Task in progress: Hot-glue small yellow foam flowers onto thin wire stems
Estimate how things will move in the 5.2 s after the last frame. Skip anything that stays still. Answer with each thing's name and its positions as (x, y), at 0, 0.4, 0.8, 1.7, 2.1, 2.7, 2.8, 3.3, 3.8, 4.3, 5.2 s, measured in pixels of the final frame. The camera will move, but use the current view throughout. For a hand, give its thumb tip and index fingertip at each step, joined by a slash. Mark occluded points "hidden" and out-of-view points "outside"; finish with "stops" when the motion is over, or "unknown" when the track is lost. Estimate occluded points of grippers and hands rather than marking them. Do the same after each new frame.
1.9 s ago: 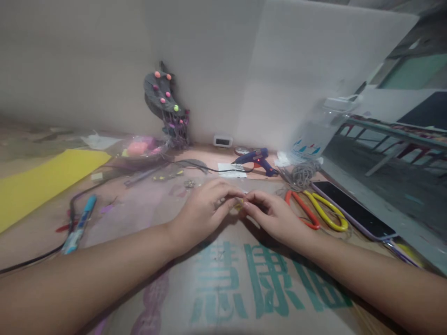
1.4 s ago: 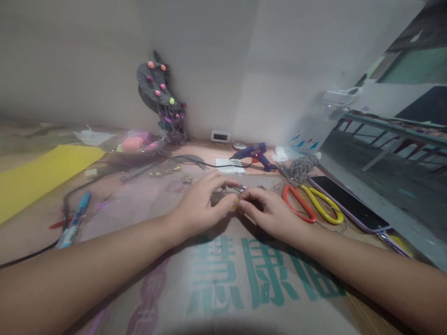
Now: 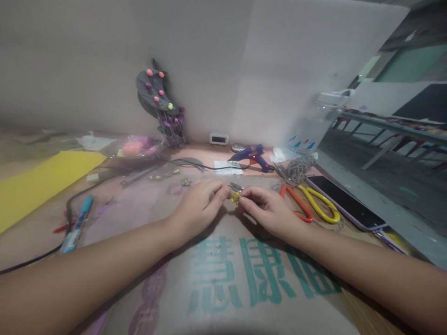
left hand: (229, 189)/(224, 203) (234, 196)/(226, 208) (230, 191)/(228, 206) (236, 202)/(232, 210) (236, 202)/(229, 214) (240, 204)/(235, 209) (235, 194)/(233, 204) (236, 200)/(233, 208) (231, 197)/(230, 204) (234, 200)/(229, 207) (229, 195)/(228, 202)
right hand: (240, 200)/(239, 205) (240, 200)/(239, 206) (241, 199)/(238, 206) (239, 198)/(238, 203) (242, 192)/(242, 201) (243, 194)/(243, 202) (242, 195)/(243, 203) (245, 191)/(244, 203) (249, 187)/(246, 188) (240, 198)/(238, 203) (248, 191)/(242, 194)

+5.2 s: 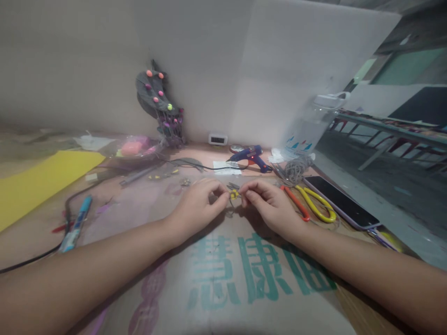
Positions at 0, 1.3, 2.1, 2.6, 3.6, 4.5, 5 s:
left hand: (228, 194)/(226, 202) (226, 190)/(224, 198) (226, 188)/(224, 197) (229, 190)/(227, 198) (224, 190)/(231, 192) (223, 191)/(231, 193) (220, 187)/(229, 187)
right hand: (246, 191)/(240, 194) (246, 196)/(242, 200) (246, 191)/(250, 207) (242, 191)/(237, 194) (242, 192)/(242, 201) stops

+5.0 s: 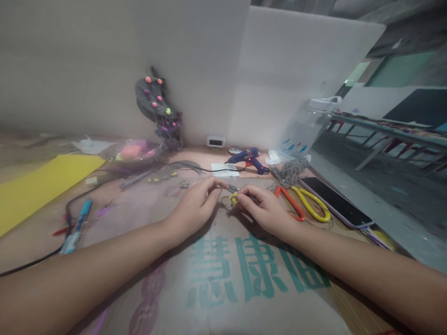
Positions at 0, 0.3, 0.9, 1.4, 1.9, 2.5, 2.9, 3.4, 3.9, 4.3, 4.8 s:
yellow foam flower with thin stem: (234, 199) (234, 200) (233, 200) (231, 194) (234, 196) (231, 193) (229, 190) (229, 190) (225, 185) stops
blue hot glue gun: (247, 157) (247, 157) (247, 157) (247, 157) (247, 157) (247, 157) (248, 156) (246, 156) (277, 178) (272, 196) (268, 198)
left hand: (218, 189)/(227, 189) (217, 192)/(229, 192) (231, 198)/(228, 205) (227, 195)/(225, 203) (230, 199)/(229, 206) (228, 196)/(226, 206) (225, 193)/(224, 201) (224, 193)/(224, 201) (221, 188)/(220, 197) stops
right hand: (237, 196)/(238, 205) (238, 196)/(237, 205) (237, 197)/(237, 204) (249, 186)/(253, 200) (237, 198)/(236, 204) (252, 180)/(252, 186) (258, 168)/(259, 155) (245, 165)/(247, 158) (263, 185)/(266, 184) (259, 205)/(260, 201) (257, 206)/(260, 203)

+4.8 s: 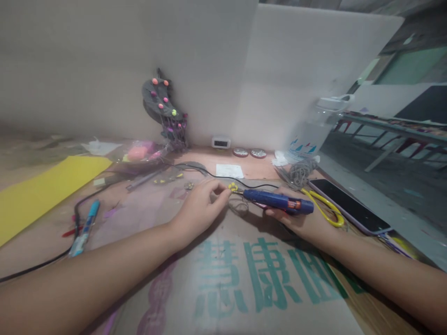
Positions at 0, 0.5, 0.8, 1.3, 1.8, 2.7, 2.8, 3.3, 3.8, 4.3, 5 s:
blue hot glue gun: (278, 201) (279, 201) (279, 201) (279, 200) (278, 200) (279, 199) (279, 199) (286, 188) (266, 158) (254, 156) (253, 157)
right hand: (266, 209)/(269, 207) (266, 208)/(269, 206) (265, 209)/(269, 207) (265, 208)/(267, 205) (266, 207)/(270, 206) (267, 207)/(270, 205) (267, 206)/(270, 205) (274, 195)/(274, 199) (262, 165)/(265, 160) (255, 161)/(258, 157) (246, 205)/(250, 206)

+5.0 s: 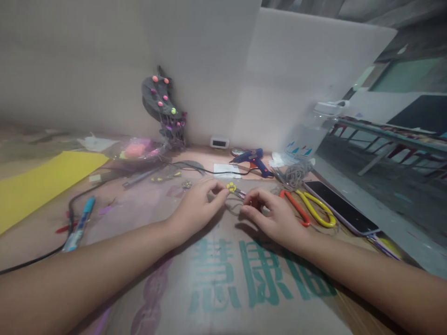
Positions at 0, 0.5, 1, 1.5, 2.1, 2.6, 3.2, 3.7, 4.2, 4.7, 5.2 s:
yellow foam flower with thin stem: (231, 187) (234, 190) (233, 190) (233, 192) (233, 189) (231, 188) (234, 198) (236, 201) (231, 191) (235, 196) (235, 197)
blue hot glue gun: (251, 158) (250, 158) (257, 154) (237, 152) (246, 159) stops
left hand: (227, 191)/(226, 199) (228, 193)/(227, 200) (228, 193)/(227, 201) (229, 194)/(227, 202) (228, 193)/(227, 200) (227, 191)/(227, 199) (229, 200)/(228, 207) (233, 204)/(233, 213) (229, 193)/(227, 202) (233, 200)/(230, 208) (232, 202)/(230, 208)
right hand: (243, 204)/(247, 206) (261, 172)/(259, 164) (256, 163)/(257, 159) (233, 164)/(237, 166) (246, 169)/(251, 167) (236, 200)/(235, 188) (244, 194)/(241, 196) (244, 194)/(241, 196) (242, 195)/(242, 201) (239, 199)/(237, 201) (239, 198)/(238, 205)

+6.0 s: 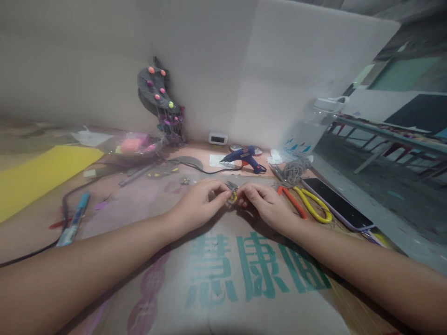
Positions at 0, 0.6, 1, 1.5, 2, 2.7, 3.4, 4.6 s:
yellow foam flower with thin stem: (233, 197) (233, 194) (233, 196) (224, 192) (214, 190) (214, 188) (214, 189) (225, 209)
left hand: (230, 193)/(229, 202) (228, 191)/(227, 201) (229, 191)/(228, 201) (222, 185)/(221, 194) (213, 184)/(212, 190) (212, 183)/(211, 191) (212, 184)/(211, 190) (227, 176)/(224, 179)
right hand: (243, 187)/(237, 200) (242, 187)/(241, 199) (241, 193)/(237, 196) (248, 176)/(244, 177) (227, 170)/(222, 168) (238, 172)/(237, 172) (298, 153)/(295, 157) (246, 167)/(245, 162)

